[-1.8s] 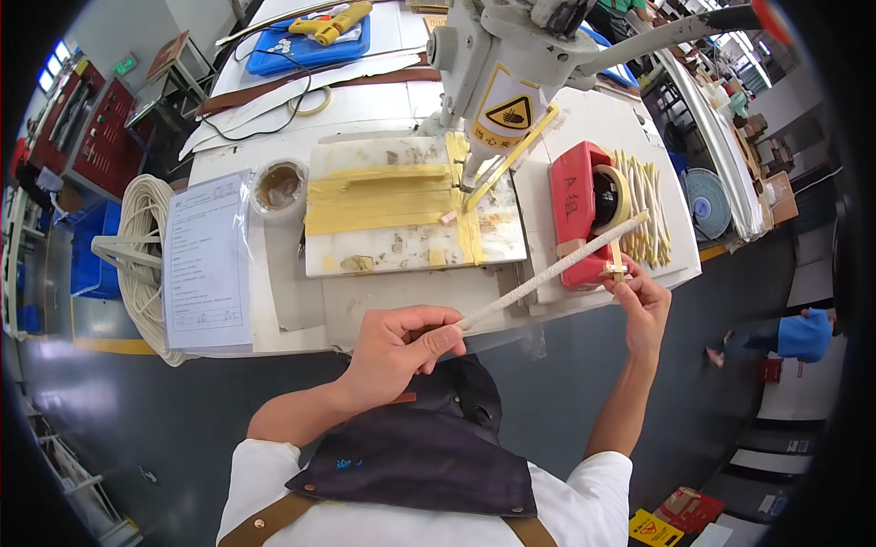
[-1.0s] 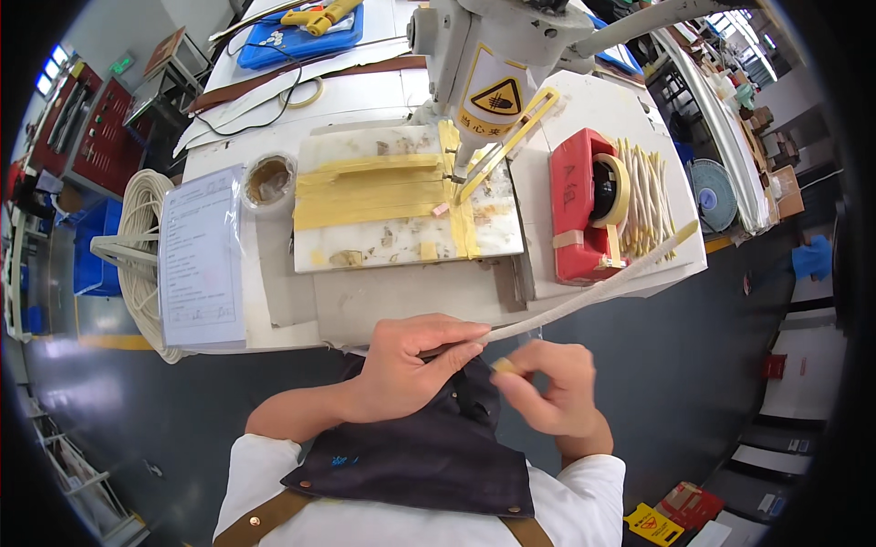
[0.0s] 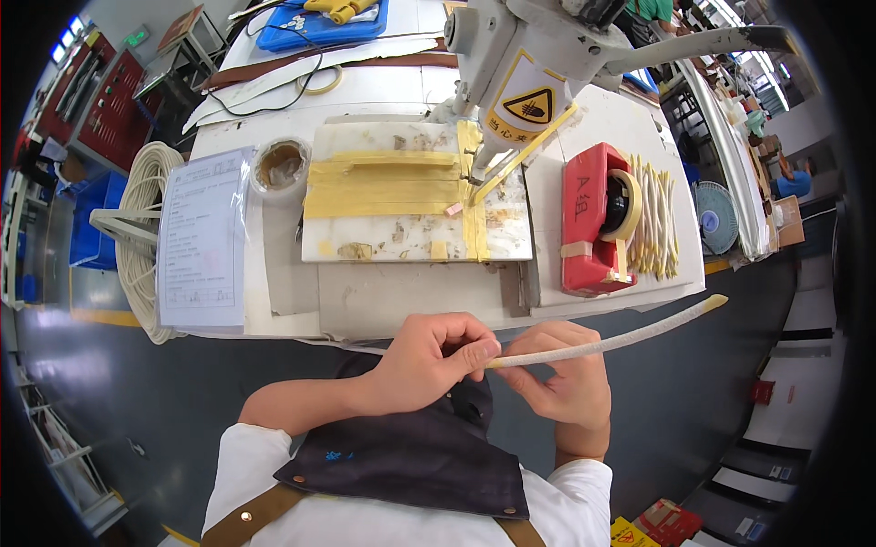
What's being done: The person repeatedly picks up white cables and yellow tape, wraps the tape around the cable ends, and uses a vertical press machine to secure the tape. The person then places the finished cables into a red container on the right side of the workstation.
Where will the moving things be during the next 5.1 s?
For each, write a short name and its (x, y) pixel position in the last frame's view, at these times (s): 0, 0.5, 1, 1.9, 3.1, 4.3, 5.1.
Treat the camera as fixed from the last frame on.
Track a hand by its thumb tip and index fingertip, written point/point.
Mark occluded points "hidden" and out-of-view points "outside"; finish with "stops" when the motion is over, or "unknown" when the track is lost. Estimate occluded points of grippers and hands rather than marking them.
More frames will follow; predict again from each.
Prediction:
long white cord: (561, 353) (547, 338) (551, 353) (519, 338) (464, 192) (463, 195) (450, 203)
press lever with red knob: (691, 45) (691, 45) (691, 45) (691, 45) (691, 45) (691, 45) (699, 141)
piece of yellow tape: (494, 364) (512, 358) (511, 365) (488, 357) (439, 208) (460, 198) (461, 197)
left hand: (492, 349)/(489, 351) (505, 380)/(500, 366) (497, 380)/(499, 363) (473, 355)/(468, 386) (408, 237)/(415, 224) (424, 230)/(425, 225) (421, 231)/(423, 226)
right hand: (501, 365)/(512, 358) (519, 344)/(525, 307) (505, 356)/(516, 308) (485, 353)/(486, 346) (508, 159)/(532, 142) (545, 165)/(554, 145) (802, 303)/(798, 263)

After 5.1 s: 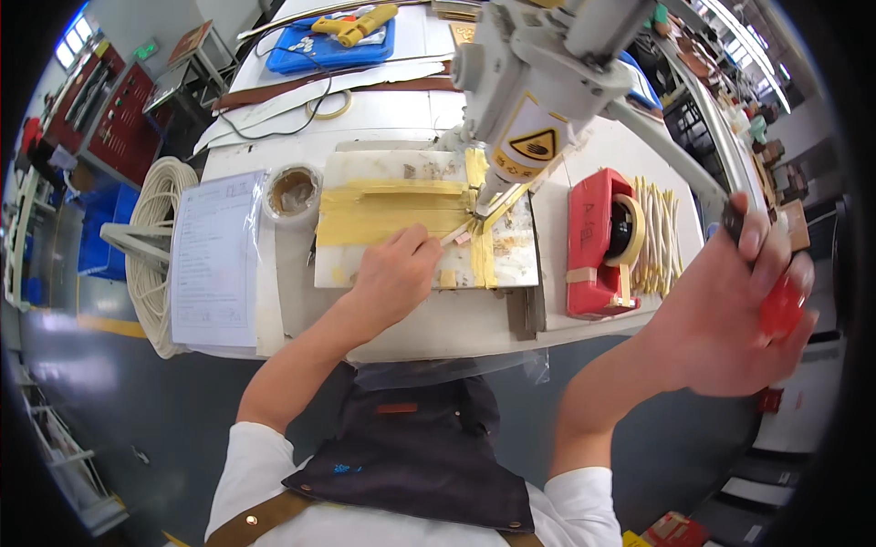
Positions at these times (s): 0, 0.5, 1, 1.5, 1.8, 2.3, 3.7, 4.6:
long white cord: (458, 231) (458, 230) (430, 225) (426, 222) (430, 218) (419, 221) (377, 257) (417, 285)
short white cord with yellow tips: hidden (540, 177) (540, 177) (540, 159) (533, 169) (696, 241) hidden hidden
press lever with red knob: (698, 178) (695, 189) (672, 72) stops
left hand: (431, 258)/(433, 254) (433, 248)/(432, 241) (425, 237)/(419, 231) (418, 238)/(413, 232) (418, 237)/(415, 230) (411, 237)/(406, 230) (308, 270)/(307, 261) (376, 348)/(381, 343)
right hand: (798, 328)/(793, 291) (772, 350)/(751, 316) (591, 182)/(606, 144) (494, 222)/(489, 210) (503, 222)/(496, 210) (693, 272)/(701, 276) (454, 263)/(461, 256) (618, 283)/(612, 287)

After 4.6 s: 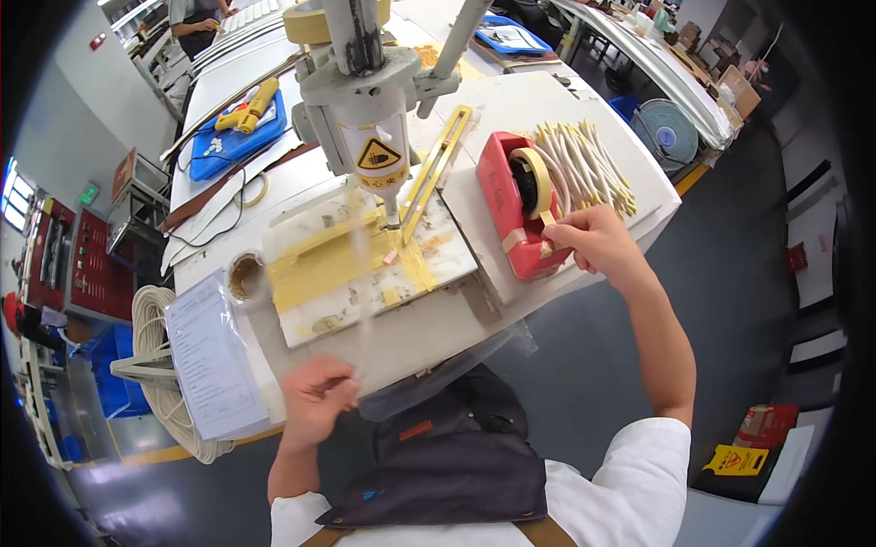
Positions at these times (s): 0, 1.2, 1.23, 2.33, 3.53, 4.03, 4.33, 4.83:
long white cord: (365, 315) (480, 317) (480, 322) (481, 344) (489, 365) (494, 367) (504, 379) (488, 360)
piece of yellow tape: (550, 227) (461, 369) (458, 367) (460, 372) (466, 387) (459, 384) (470, 397) (460, 379)
left hand: (353, 381)/(356, 375) (435, 371)/(443, 355) (435, 373)/(444, 355) (460, 382)/(447, 373) (435, 403)/(439, 376) (454, 397)/(448, 386) (452, 397)/(465, 419) (450, 390)/(441, 379)
right hand: (551, 230)/(550, 236) (466, 374)/(479, 373) (456, 375)/(469, 374) (474, 365)/(469, 356) (473, 392)/(458, 372) (474, 379)/(463, 370) (473, 396)/(473, 384) (462, 390)/(452, 371)

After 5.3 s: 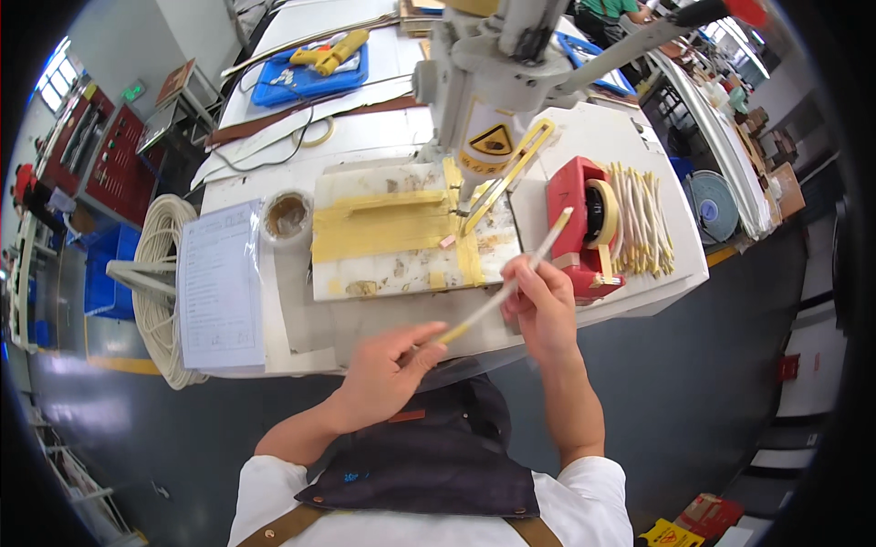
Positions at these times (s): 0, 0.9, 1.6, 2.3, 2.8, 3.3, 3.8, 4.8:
long white cord: (486, 306) (449, 232) (448, 237) (449, 234) (448, 233) (453, 232) (450, 232) (413, 239)
press lever with red knob: (654, 36) (654, 36) (654, 36) (654, 36) (654, 36) (654, 36) (673, 92) (636, 45)
piece of yellow tape: (453, 334) (438, 239) (452, 234) (454, 230) (451, 230) (461, 227) (457, 227) hidden
left hand: (441, 350)/(442, 332) (415, 260)/(415, 253) (416, 266)/(428, 252) (425, 264)/(435, 244) (426, 259)/(435, 246) (433, 257)/(439, 245) (428, 259)/(436, 246) (411, 247)/(410, 231)
right hand: (521, 270)/(501, 268) (487, 189)/(498, 181) (485, 196)/(507, 178) (484, 203)/(506, 179) (480, 207)/(503, 179) (642, 140)/(650, 111) unknown

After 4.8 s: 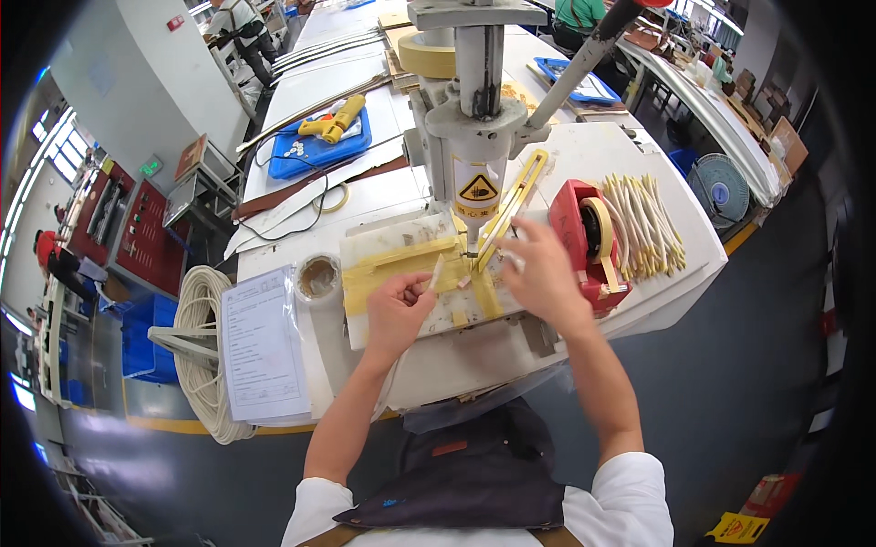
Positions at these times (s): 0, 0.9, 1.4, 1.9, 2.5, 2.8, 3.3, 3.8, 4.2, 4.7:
long white cord: (431, 284) (422, 287) (419, 326) (441, 367) (397, 376) (395, 320) (396, 322) (393, 323) (512, 343) (527, 324)
short white cord with yellow tips: (508, 202) (518, 262) (646, 206) hidden hidden hidden hidden hidden hidden hidden
piece of yellow tape: hidden hidden hidden hidden hidden hidden hidden hidden (608, 273) (609, 302)
left hand: (431, 292)/(428, 278) (425, 293)/(419, 277) (415, 329)/(410, 315) (434, 380)/(426, 366) (331, 401)/(326, 388) (346, 338)/(342, 333) (339, 342)/(338, 335) (334, 345)/(333, 340) (441, 386)/(451, 386) (472, 366)/(481, 367)
right hand: (510, 262)/(501, 242) (525, 291)/(532, 280) (659, 228)/(662, 225) (530, 362)/(525, 333) (467, 357)/(466, 349) (455, 312)/(462, 304) (462, 310)/(468, 302) (580, 284)/(586, 267) (612, 265)/(608, 279) (606, 314)/(600, 322)

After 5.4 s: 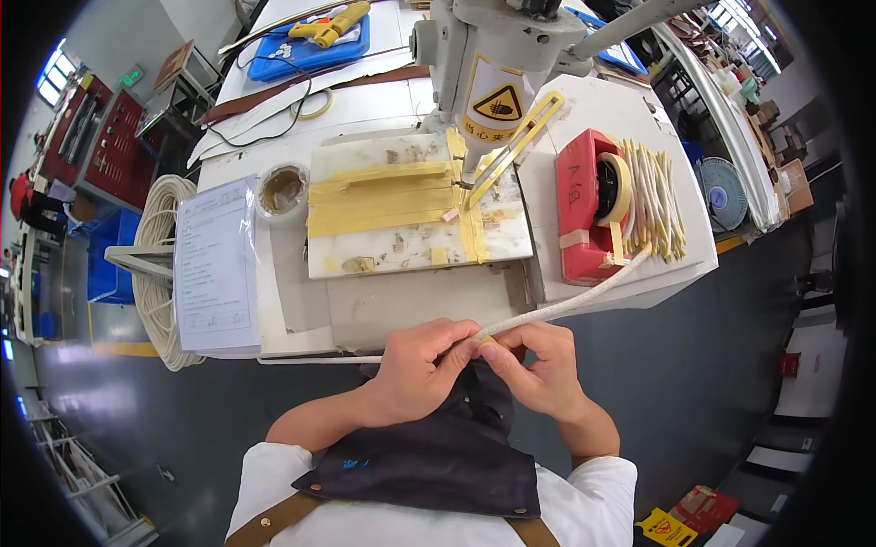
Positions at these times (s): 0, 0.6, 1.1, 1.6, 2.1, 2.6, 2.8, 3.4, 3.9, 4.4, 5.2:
long white cord: (527, 317) (530, 337) (533, 349) (538, 347) (525, 343) (526, 340) (525, 335) (503, 285) (464, 215) (449, 211) (454, 209)
piece of yellow tape: (485, 339) (476, 354) (495, 361) (503, 359) (497, 355) (492, 363) (491, 348) (460, 316) (416, 248) (433, 222) (460, 205)
left hand: (475, 347)/(477, 333) (485, 361)/(484, 344) (495, 369)/(488, 359) (489, 368)/(491, 396) (473, 362)/(477, 344) (480, 370)/(482, 388) (484, 363)/(477, 356) (451, 323)/(462, 326) (400, 265)/(402, 252) (407, 246)/(411, 233) (419, 241)/(427, 226)
right hand: (483, 348)/(492, 350) (488, 358)/(497, 345) (507, 350)/(505, 342) (506, 343)/(519, 307) (497, 377)/(492, 337) (492, 365)/(494, 344) (491, 343)/(497, 317) (541, 256)/(518, 255) (512, 177)/(519, 161) (496, 159)/(511, 162) (502, 164)/(518, 156)

